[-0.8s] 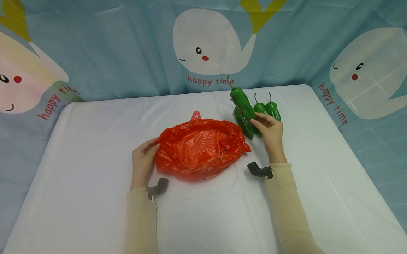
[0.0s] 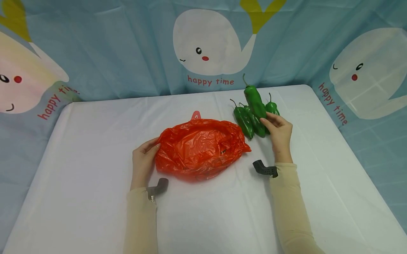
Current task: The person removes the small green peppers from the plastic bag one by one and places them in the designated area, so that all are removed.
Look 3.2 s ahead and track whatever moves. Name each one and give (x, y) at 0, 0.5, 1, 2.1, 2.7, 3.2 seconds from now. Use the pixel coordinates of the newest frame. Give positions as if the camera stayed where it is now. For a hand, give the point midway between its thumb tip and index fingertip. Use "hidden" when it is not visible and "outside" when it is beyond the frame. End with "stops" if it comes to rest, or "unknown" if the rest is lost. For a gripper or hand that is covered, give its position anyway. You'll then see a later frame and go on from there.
small green pepper: (256, 102) (270, 103) (279, 105) (285, 117) (282, 116) (279, 116)
right hand: (260, 115) (273, 115) (281, 117) (289, 123) (285, 124) (283, 124)

